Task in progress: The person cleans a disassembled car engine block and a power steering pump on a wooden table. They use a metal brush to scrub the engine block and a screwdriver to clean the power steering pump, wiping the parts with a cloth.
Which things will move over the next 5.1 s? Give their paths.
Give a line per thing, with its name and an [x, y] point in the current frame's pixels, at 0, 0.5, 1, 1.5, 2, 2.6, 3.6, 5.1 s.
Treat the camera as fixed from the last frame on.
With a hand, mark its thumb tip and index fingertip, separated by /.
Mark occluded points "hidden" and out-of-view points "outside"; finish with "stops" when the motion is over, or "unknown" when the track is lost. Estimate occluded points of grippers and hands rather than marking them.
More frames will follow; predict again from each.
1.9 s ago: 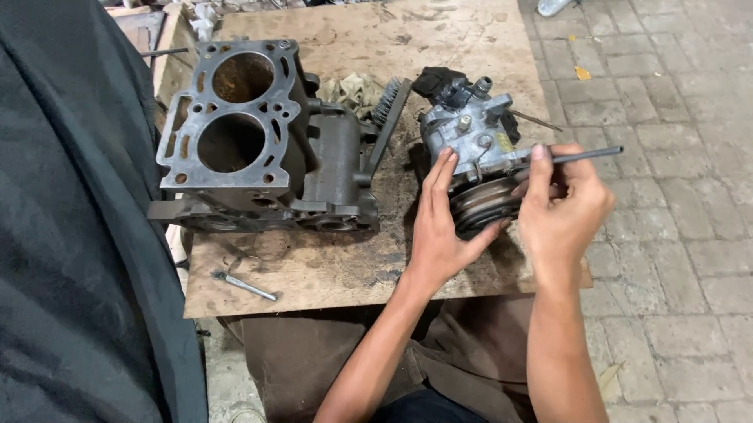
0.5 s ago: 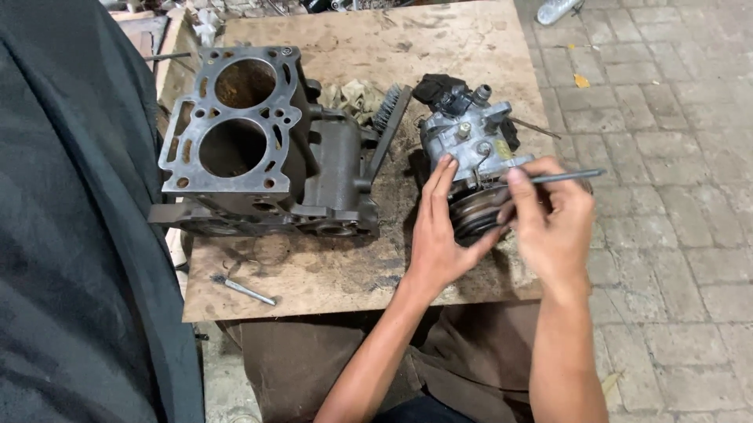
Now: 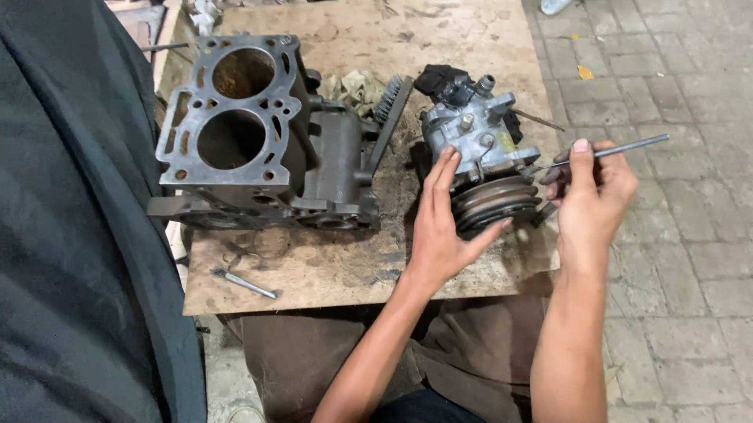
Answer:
small thin metal brush: [600, 153] [600, 152] [597, 150] [592, 162] [581, 163] [603, 171] [419, 181] [438, 196]
left hand: [508, 220]/[456, 155] [508, 220]/[454, 156] [509, 220]/[456, 157] [508, 222]/[454, 157] [510, 219]/[459, 153] [511, 221]/[460, 155] [450, 181]/[437, 173] [456, 195]/[460, 192]
right hand: [581, 141]/[575, 162] [577, 142]/[570, 160] [572, 142]/[567, 152] [570, 153]/[567, 165] [567, 154]/[564, 164] [599, 152]/[583, 169] [534, 151]/[532, 150] [516, 122]/[515, 127]

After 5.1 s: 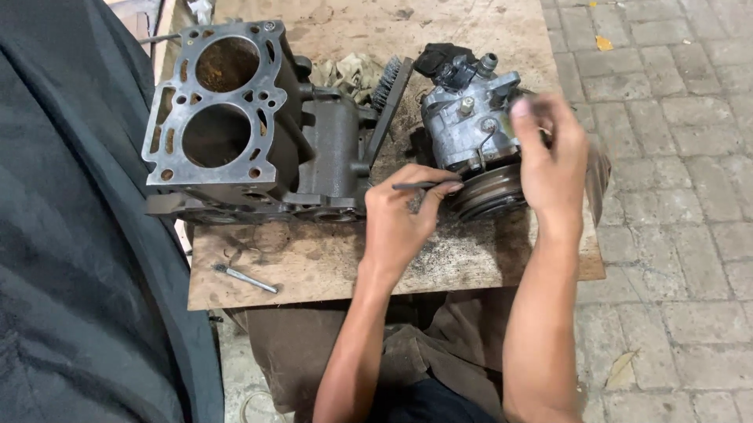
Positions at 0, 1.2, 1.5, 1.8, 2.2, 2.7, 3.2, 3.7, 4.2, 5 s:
small thin metal brush: [433, 184] [421, 186] [419, 190] [411, 182] [413, 181] [402, 177] [425, 187] [424, 194] [408, 185] [419, 190]
left hand: [452, 183]/[456, 180] [434, 184]/[439, 179] [435, 193]/[436, 188] [434, 180]/[436, 175] [436, 183]/[438, 180] [427, 173]/[431, 168] [451, 173]/[454, 171] [455, 176]/[457, 173] [421, 171]/[427, 166] [444, 184]/[448, 177]
right hand: [516, 101]/[517, 106] [532, 118]/[521, 113] [531, 118]/[519, 113] [532, 121]/[523, 116] [532, 119]/[522, 116] [532, 119]/[522, 114] [534, 117]/[524, 116] [532, 120]/[523, 118] [533, 122]/[524, 120] [536, 125]/[527, 122]

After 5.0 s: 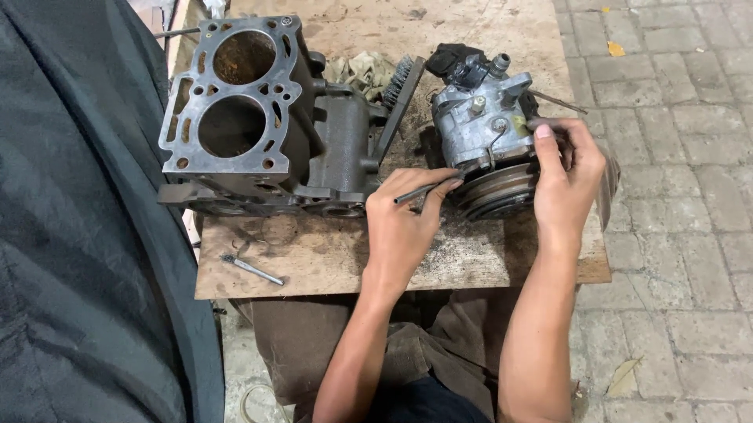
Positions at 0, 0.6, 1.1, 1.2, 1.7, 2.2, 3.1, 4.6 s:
small thin metal brush: [428, 188] [478, 197] [573, 110] [573, 102] [591, 110] [559, 94] [535, 62] [552, 56]
metal pump with pulley: [487, 139] [485, 131] [481, 121] [484, 122] [491, 104] [487, 100] [477, 107] [483, 114]
left hand: [454, 183]/[458, 176] [459, 195]/[462, 181] [518, 207]/[444, 123] [519, 200]/[446, 123] [525, 173]/[463, 110] [517, 163]/[465, 115] [514, 167]/[459, 114] [520, 175]/[462, 111]
right hand: [547, 127]/[538, 124] [456, 201]/[463, 184] [600, 128]/[595, 116] [592, 122]/[588, 110] [612, 127]/[607, 122] [537, 120]/[550, 105] [498, 83]/[515, 83] [504, 104]/[539, 65]

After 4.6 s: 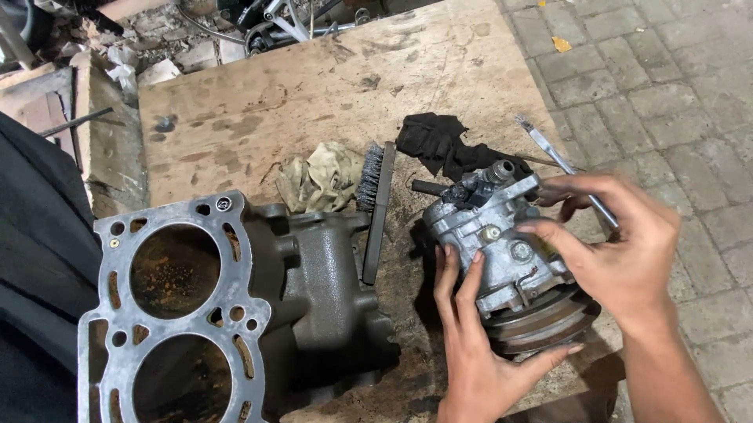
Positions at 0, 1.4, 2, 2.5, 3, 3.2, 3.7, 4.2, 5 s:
small thin metal brush: [569, 173] [548, 175] [566, 160] [591, 154] [620, 168] [602, 214] [469, 349] [437, 279] [434, 259]
small black cap: [529, 215] [527, 217] [552, 211] [560, 201] [612, 217] [601, 291] [570, 243] [548, 207] [546, 198]
left hand: [576, 348]/[474, 256] [570, 345]/[473, 258] [569, 350]/[472, 258] [562, 347]/[470, 256] [570, 347]/[471, 257] [564, 376]/[460, 263] [425, 373]/[452, 326] [461, 300]/[459, 276] [558, 356]/[435, 257]
right hand: [520, 230]/[555, 183] [536, 221]/[542, 190] [555, 216]/[573, 194] [562, 201]/[592, 179] [628, 214]/[630, 175] [613, 283]/[608, 264] [517, 410]/[469, 372] [544, 213]/[564, 184] [536, 199]/[555, 190]

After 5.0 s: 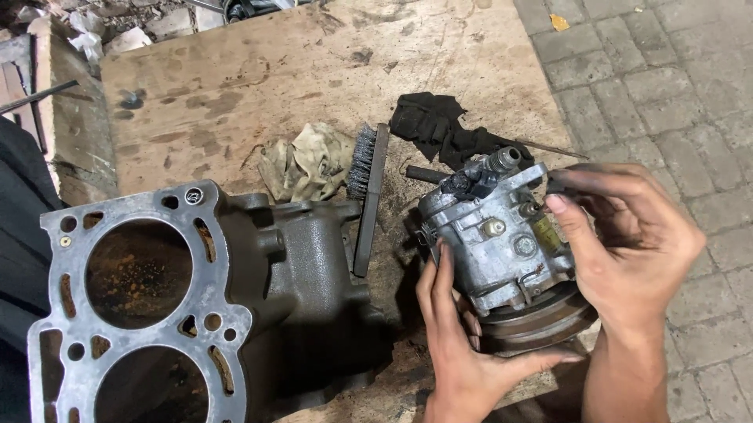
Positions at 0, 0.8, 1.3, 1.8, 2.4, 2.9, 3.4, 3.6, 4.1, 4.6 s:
small thin metal brush: [437, 254] [432, 249] [429, 248] [426, 246] [425, 245] [426, 245] [426, 245] [427, 245] [426, 246] [418, 317]
metal pump with pulley: [506, 253] [497, 250] stops
small black cap: [554, 188] [531, 205] [527, 205] [524, 204] [522, 204] [525, 202] [523, 201] [524, 203] [523, 202] [526, 208]
left hand: [567, 357]/[438, 251] [563, 350]/[436, 246] [559, 350]/[435, 246] [558, 348]/[431, 245] [560, 349]/[430, 244] [561, 347]/[435, 243] [559, 349]/[433, 244] [560, 347]/[434, 245] [556, 350]/[432, 245] [449, 393]/[406, 277]
right hand: [547, 190]/[568, 181] [524, 205]/[539, 195] [518, 211]/[532, 191] [523, 209]/[537, 200] [542, 216]/[530, 190] [518, 211]/[530, 198] [512, 215]/[521, 191] [509, 216]/[525, 197] [507, 208]/[533, 205] [602, 256]/[613, 244]

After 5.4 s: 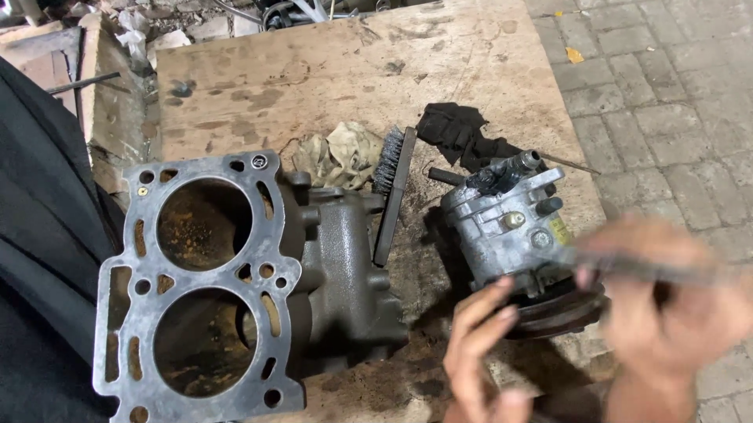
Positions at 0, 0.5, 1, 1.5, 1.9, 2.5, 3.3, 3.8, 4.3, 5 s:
small thin metal brush: [635, 268] [614, 162] [630, 162] [656, 161] [638, 182] [575, 194] [538, 197] [534, 214] [520, 246] [516, 222]
left hand: [519, 390]/[512, 313] [595, 339]/[586, 304] [591, 341]/[586, 304] [589, 340]/[585, 305] [587, 337]/[584, 305] [585, 340]/[580, 306] [582, 338]/[581, 307] [580, 339]/[579, 309] [583, 338]/[572, 318] [585, 335]/[586, 304]
right hand: [622, 242]/[598, 252] [591, 158]/[577, 171] [618, 147]/[607, 164] [652, 144]/[651, 164] [634, 168]/[619, 179] [567, 181]/[554, 194] [529, 187]/[525, 192] [520, 214]/[517, 213] [504, 252]/[502, 249] [498, 222]/[503, 224]

